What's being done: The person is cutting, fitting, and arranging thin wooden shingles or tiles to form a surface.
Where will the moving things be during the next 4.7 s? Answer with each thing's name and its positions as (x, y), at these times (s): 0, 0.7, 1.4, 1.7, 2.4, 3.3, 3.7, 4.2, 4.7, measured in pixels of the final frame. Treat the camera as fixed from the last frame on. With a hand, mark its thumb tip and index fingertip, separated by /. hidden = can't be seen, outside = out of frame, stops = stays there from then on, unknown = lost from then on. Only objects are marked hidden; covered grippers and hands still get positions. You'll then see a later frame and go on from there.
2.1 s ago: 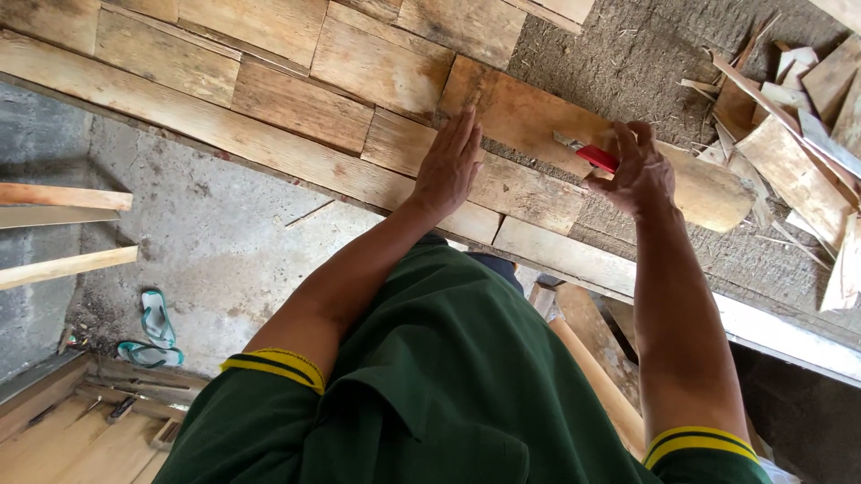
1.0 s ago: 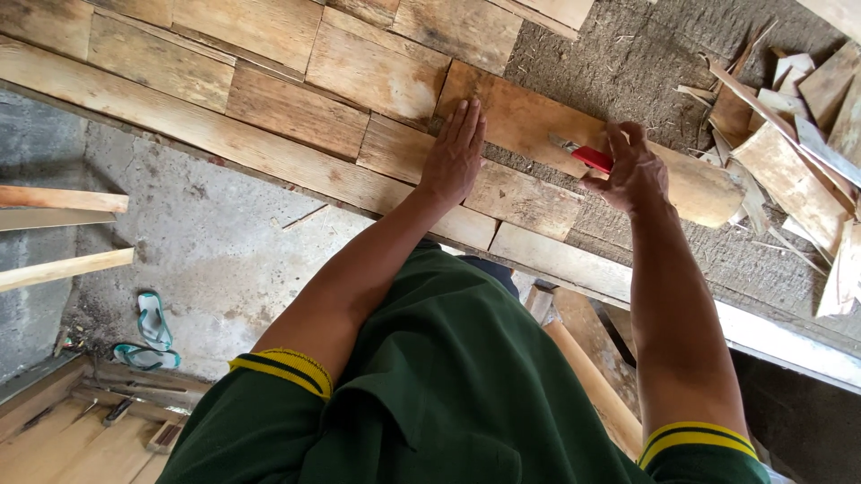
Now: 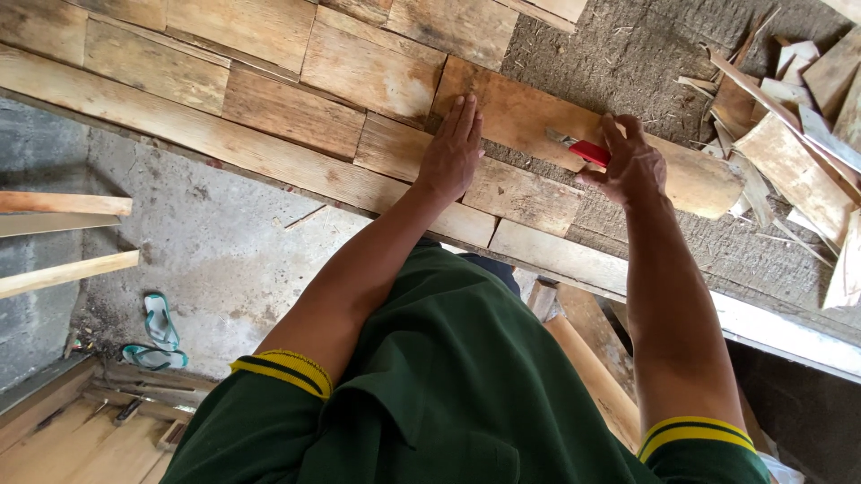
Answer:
red utility knife: (584, 149) (584, 148) (586, 152) (614, 153) (557, 137) stops
left hand: (485, 148)/(477, 108) (483, 148)/(476, 110) (475, 143)/(476, 109) (470, 143)/(476, 112) (472, 137)/(478, 118) (473, 139)/(476, 119) (474, 140)/(480, 116) (472, 136)/(479, 121) (472, 127)/(490, 105)
right hand: (575, 184)/(606, 116) (573, 185)/(606, 118) (575, 187)/(607, 121) (589, 166)/(620, 131) (557, 157)/(570, 122) (552, 157)/(569, 121) (552, 158)/(567, 118) (552, 161)/(567, 119) (563, 152)/(570, 121)

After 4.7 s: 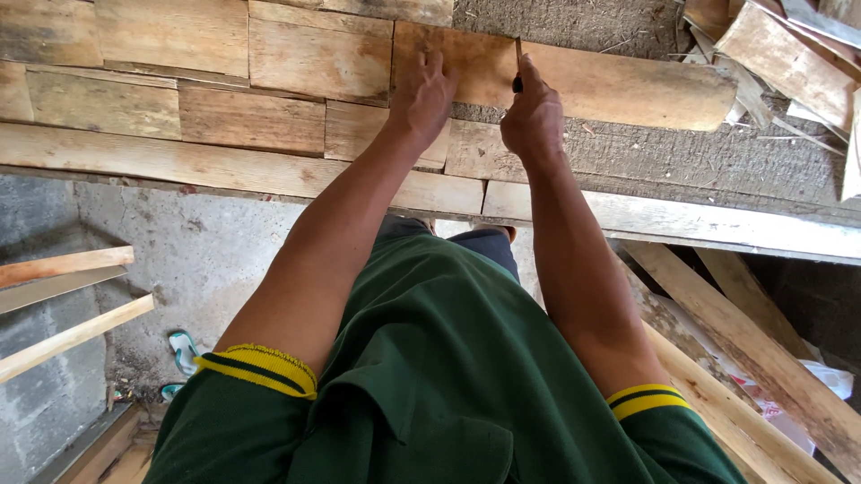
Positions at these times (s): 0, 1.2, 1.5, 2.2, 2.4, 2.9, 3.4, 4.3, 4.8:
left hand: (430, 91)/(443, 63) (443, 83)/(455, 48) (436, 92)/(451, 48) (438, 93)/(445, 62) (428, 95)/(454, 60) (453, 104)/(451, 85) (460, 98)/(482, 64) (462, 88)/(483, 62) (471, 96)/(486, 66)
right hand: (528, 93)/(528, 58) (513, 99)/(520, 44) (513, 103)/(520, 45) (510, 108)/(517, 53) (512, 107)/(516, 55) (510, 104)/(516, 54) (508, 107)/(514, 60) (502, 102)/(513, 57) (504, 109)/(512, 60)

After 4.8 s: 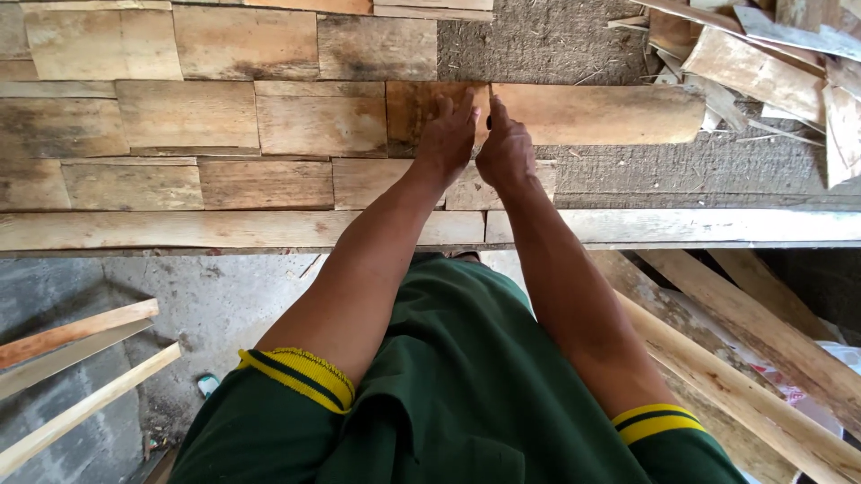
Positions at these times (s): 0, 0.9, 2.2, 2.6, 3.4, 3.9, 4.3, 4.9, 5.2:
red utility knife: (491, 113) (492, 113) (491, 132) (488, 135) (490, 167) (494, 117) (487, 107) stops
left hand: (464, 135)/(474, 106) (465, 135)/(475, 103) (460, 132)/(473, 102) (471, 117)/(476, 104) (464, 129)/(475, 100) (470, 115)/(468, 97) (470, 106)/(462, 78) (461, 114)/(464, 93) (460, 121)/(466, 93)
right hand: (496, 145)/(498, 99) (499, 145)/(499, 99) (500, 160)/(495, 113) (496, 172)/(495, 125) (491, 194)/(490, 151) (499, 145)/(499, 106) (493, 141)/(497, 94) (493, 140)/(495, 94) (490, 135)/(492, 84)

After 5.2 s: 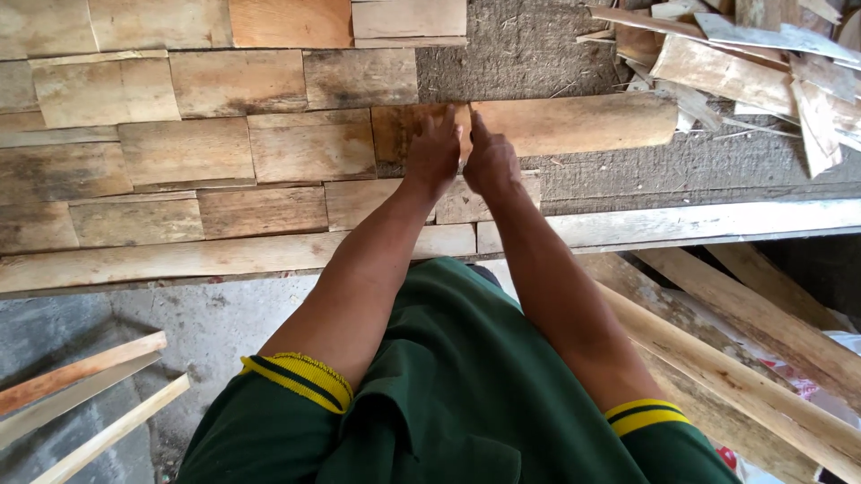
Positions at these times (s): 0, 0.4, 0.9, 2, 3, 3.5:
red utility knife: (472, 126) (473, 122) (474, 144) (471, 166) (476, 119) (471, 119)
right hand: (481, 155)/(479, 107) (482, 155)/(477, 103) (474, 186)/(476, 130) (480, 201)/(473, 152) (484, 152)/(483, 107) (481, 148)/(480, 106)

